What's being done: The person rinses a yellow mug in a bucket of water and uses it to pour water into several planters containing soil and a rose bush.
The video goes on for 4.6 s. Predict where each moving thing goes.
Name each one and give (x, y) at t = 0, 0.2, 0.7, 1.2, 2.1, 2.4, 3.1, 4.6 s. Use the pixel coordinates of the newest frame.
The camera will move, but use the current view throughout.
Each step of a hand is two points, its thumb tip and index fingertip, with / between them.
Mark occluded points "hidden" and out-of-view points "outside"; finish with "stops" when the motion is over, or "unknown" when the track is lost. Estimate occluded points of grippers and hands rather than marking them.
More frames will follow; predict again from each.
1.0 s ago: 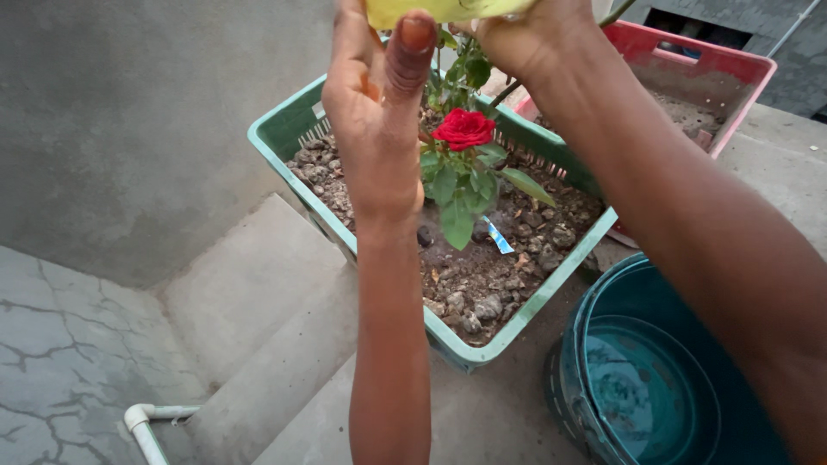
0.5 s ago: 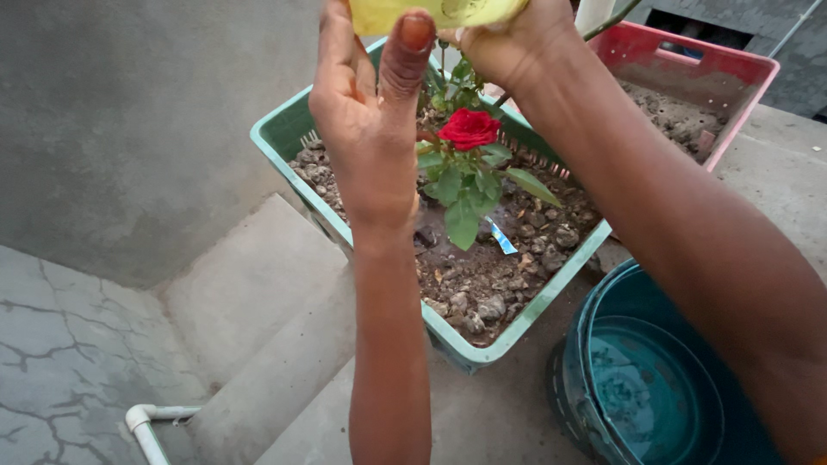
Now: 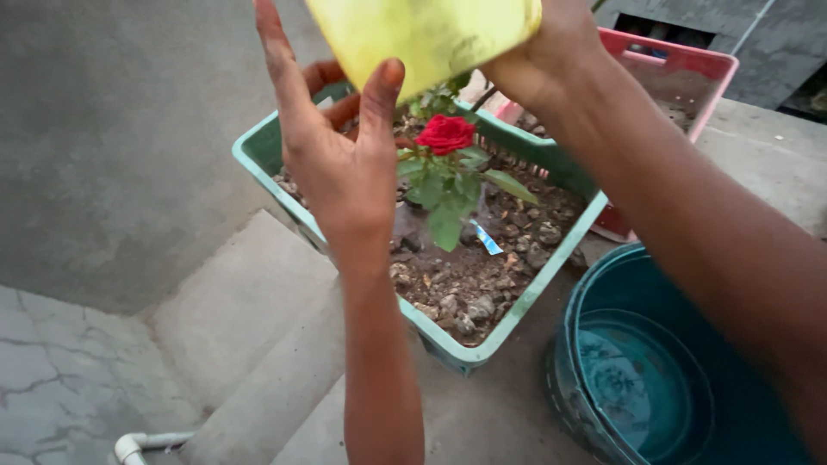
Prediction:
yellow plastic mug: (421, 28) (447, 48) (601, 107) (669, 265) (619, 338) (615, 355) (604, 373) (604, 372)
left hand: (400, 79)/(270, 28) (442, 84)/(318, 2) (578, 187)/(502, 82) (632, 318)/(577, 308) (602, 338)/(602, 338) (589, 340)/(592, 335) stops
right hand: outside outside (691, 105)/(661, 72) (737, 257)/(695, 220) (641, 315)/(625, 301) (643, 331)/(627, 319) (622, 361)/(618, 345) (622, 351)/(625, 347)

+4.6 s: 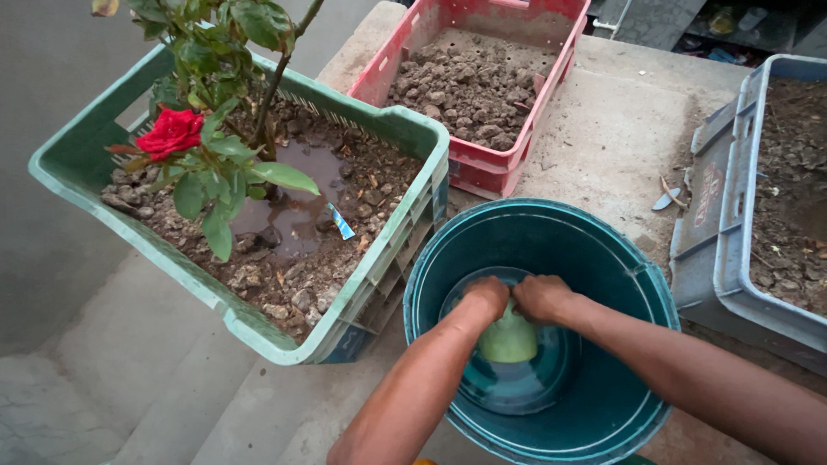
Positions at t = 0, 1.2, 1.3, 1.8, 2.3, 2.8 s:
yellow plastic mug: (508, 331) (506, 333) (506, 332) (510, 322) (526, 297) (522, 235)
left hand: (493, 304)/(499, 299) (502, 305)/(503, 303) (503, 302)/(504, 302) (495, 303)/(498, 299) (512, 282)/(511, 285) (443, 212)/(446, 175)
right hand: (517, 309)/(522, 305) (517, 318)/(520, 312) (517, 319)/(520, 311) (522, 319)/(517, 307) (549, 308)/(543, 296) (573, 267)/(573, 246)

